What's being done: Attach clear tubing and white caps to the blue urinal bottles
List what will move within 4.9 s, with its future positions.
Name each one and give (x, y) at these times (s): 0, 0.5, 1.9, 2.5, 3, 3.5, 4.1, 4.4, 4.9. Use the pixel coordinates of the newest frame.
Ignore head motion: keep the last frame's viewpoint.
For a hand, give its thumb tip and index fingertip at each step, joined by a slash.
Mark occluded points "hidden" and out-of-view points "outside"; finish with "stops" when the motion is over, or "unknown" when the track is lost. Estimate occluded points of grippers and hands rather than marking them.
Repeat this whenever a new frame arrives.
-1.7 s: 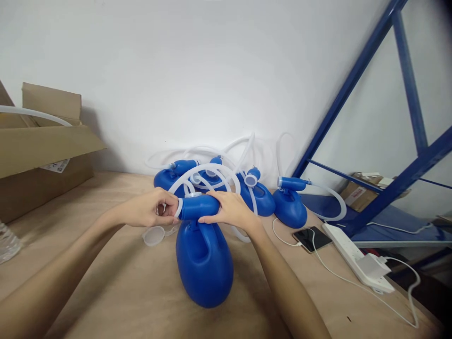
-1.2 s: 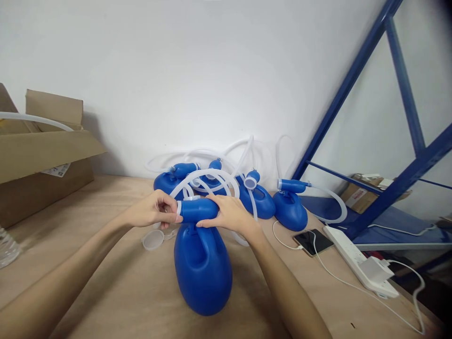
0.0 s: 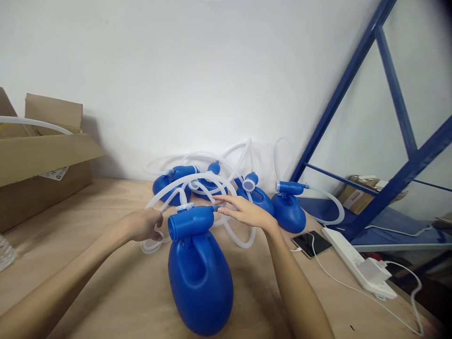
blue urinal bottle: (201, 282) (202, 282) (204, 284) (212, 289) (218, 287) (218, 289) (216, 289) (216, 286) (215, 282)
blue funnel attachment: (191, 222) (191, 222) (196, 225) (201, 236) (204, 237) (203, 244) (196, 253) (193, 265) (199, 253)
clear corrugated tube: (194, 176) (196, 177) (196, 173) (196, 186) (194, 203) (190, 226) (185, 226) (184, 235) (169, 227)
left hand: (161, 236)/(162, 228) (184, 244)/(185, 223) (197, 235)/(192, 211) (189, 218)/(203, 205) (187, 218)/(210, 217) (196, 219)/(204, 215) (189, 207)/(197, 200) (185, 198)/(190, 196) (173, 194)/(165, 199)
right hand: (218, 208)/(209, 199) (217, 204)/(213, 204) (210, 211)/(224, 209) (204, 256)/(200, 215) (211, 254)/(207, 215) (211, 253)/(204, 218) (204, 266)/(196, 229) (203, 275)/(196, 234) (206, 266)/(198, 225)

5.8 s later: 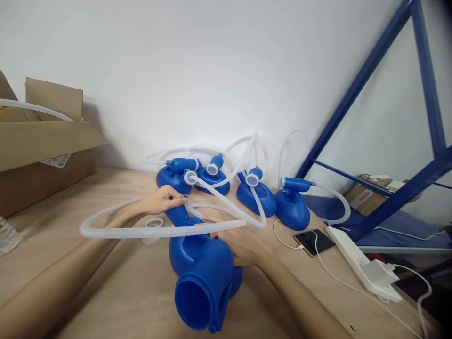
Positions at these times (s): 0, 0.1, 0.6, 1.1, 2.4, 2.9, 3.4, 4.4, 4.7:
blue funnel attachment: (205, 282) (204, 286) (210, 254) (222, 226) (155, 333) (64, 333) outside (110, 338) (107, 312)
clear corrugated tube: (152, 232) (152, 232) (143, 231) (141, 215) (139, 213) (132, 221) (125, 206) (122, 255) (104, 230)
white ring with tab: (177, 204) (176, 204) (170, 199) (166, 222) (153, 221) stops
right hand: (218, 251)/(199, 238) (217, 252)/(204, 243) (223, 238)/(200, 218) (235, 219)/(227, 212) (186, 280)/(182, 289) (110, 274)/(111, 270) outside (48, 337)/(44, 338) (123, 260)/(124, 256)

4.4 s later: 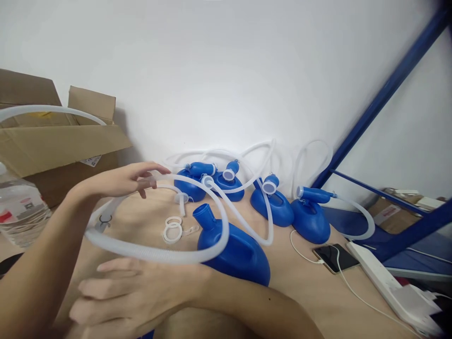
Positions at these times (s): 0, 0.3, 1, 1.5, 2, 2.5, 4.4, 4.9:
blue urinal bottle: (234, 254) (234, 254) (234, 254) (234, 254) (243, 260) (238, 259) (137, 201) (128, 199)
blue funnel attachment: (146, 334) (143, 307) (189, 194) (203, 195) (232, 218) (234, 216) (128, 177) (113, 174)
clear corrugated tube: (148, 253) (132, 228) (131, 234) (129, 239) stops
blue urinal bottle: (191, 187) (191, 187) (191, 187) (191, 187) (191, 187) (191, 187) (193, 188) (207, 199)
blue funnel attachment: (202, 169) (202, 169) (202, 169) (202, 169) (202, 169) (202, 169) (206, 173) (222, 182)
clear tube with white cap: (249, 228) (249, 228) (249, 228) (249, 228) (249, 228) (249, 228) (258, 242) (284, 245)
translucent white round lid: hidden hidden hidden hidden hidden hidden (220, 173) (236, 181)
white cap ring: hidden hidden hidden hidden hidden hidden (219, 173) (234, 181)
left hand: (160, 182)/(168, 174) (141, 173)/(143, 171) unknown
right hand: (97, 325)/(90, 325) (155, 259)/(154, 255) (188, 216)/(206, 195) (206, 216)/(220, 180) (235, 237)/(237, 224) (239, 242)/(234, 224) (204, 190)/(214, 182) (225, 201)/(229, 193)

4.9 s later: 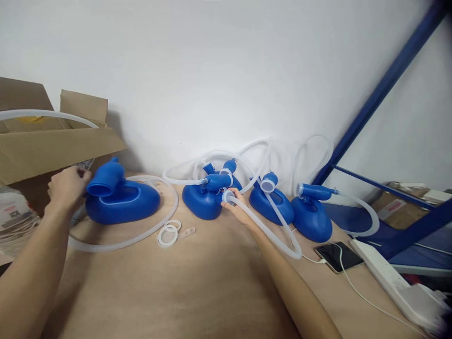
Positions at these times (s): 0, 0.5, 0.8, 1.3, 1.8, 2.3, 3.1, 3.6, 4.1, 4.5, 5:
blue urinal bottle: (203, 201) (210, 212) (211, 216) (211, 216) (211, 216) (211, 216) (211, 216) (214, 215) (207, 220) stops
blue funnel attachment: (218, 182) (228, 191) (228, 191) (225, 192) (224, 193) (224, 195) (224, 193) (228, 193) (228, 196) (228, 200) (222, 201)
clear tube with white cap: (282, 247) (291, 251) (299, 249) (288, 262) (291, 263) (289, 264) (287, 267) (293, 264) (289, 266) stops
translucent white round lid: (232, 181) (239, 189) (242, 191) (239, 192) (240, 193) (240, 195) (240, 194) (243, 192) (244, 192) (245, 192) (253, 190)
white cap ring: (230, 181) (239, 189) (240, 191) (237, 192) (238, 193) (238, 195) (238, 194) (242, 192) (242, 192) (241, 192) (239, 197)
right hand: (221, 202)/(225, 193) (228, 222)/(226, 204) (244, 192)/(240, 177) (225, 193)/(228, 184) (224, 194)/(226, 185) (225, 196)/(227, 186) (222, 197)/(226, 184) (236, 205)/(234, 188) unknown

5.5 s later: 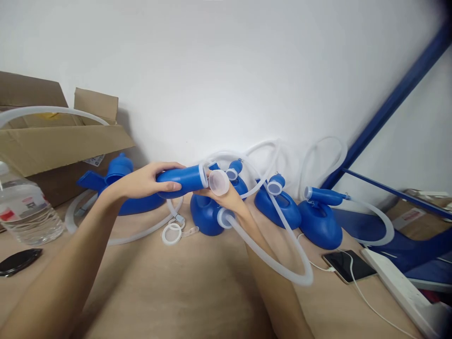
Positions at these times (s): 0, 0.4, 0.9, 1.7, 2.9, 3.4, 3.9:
blue funnel attachment: (182, 180) (172, 182) (166, 166) (199, 178) (212, 191) (215, 192) (220, 188)
clear tube with white cap: (288, 274) (288, 274) (289, 276) (307, 268) (315, 274) stops
translucent white round lid: (219, 183) (221, 185) (172, 298) hidden hidden hidden hidden
white cap ring: (203, 175) (194, 175) (184, 157) (213, 170) (226, 186) (231, 190) (238, 181)
left hand: (186, 186)/(188, 173) (173, 179)/(177, 171) (172, 166)/(169, 154) (202, 178)/(202, 172) (222, 188)/(213, 185) (222, 192)/(218, 187) (224, 181)/(215, 177)
right hand: (195, 192)/(198, 182) (199, 186)/(200, 188) (204, 195)/(196, 185) (221, 213)/(224, 214) (222, 189)/(229, 192) (224, 176)/(223, 187) (229, 179)/(229, 187)

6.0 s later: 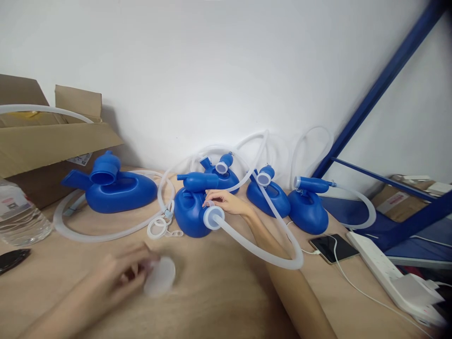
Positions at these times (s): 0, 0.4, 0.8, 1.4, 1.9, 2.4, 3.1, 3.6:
blue urinal bottle: (193, 213) (191, 211) (192, 211) (194, 207) (192, 206) (196, 206) (216, 220) (223, 225)
blue funnel attachment: (201, 181) (201, 181) (200, 180) (202, 179) (201, 178) (204, 178) (228, 190) (235, 196)
clear tube with white cap: (278, 261) (278, 261) (283, 256) (289, 244) (285, 247) (282, 253) (249, 287) (249, 287)
translucent white round lid: (160, 277) (170, 250) stops
left hand: (154, 257)/(155, 260) (174, 226)/(175, 217) (211, 222)/(214, 201) (220, 214)/(221, 195) (218, 213)/(221, 196) (219, 217)/(226, 197) (203, 216)/(215, 220) (202, 214)/(193, 211)
right hand: (206, 203)/(204, 209) (208, 195)/(206, 200) (223, 204)/(217, 191) (227, 212)/(218, 190) (236, 213)/(218, 191) (246, 224)/(241, 189) (230, 219)/(246, 170) (228, 220)/(229, 189)

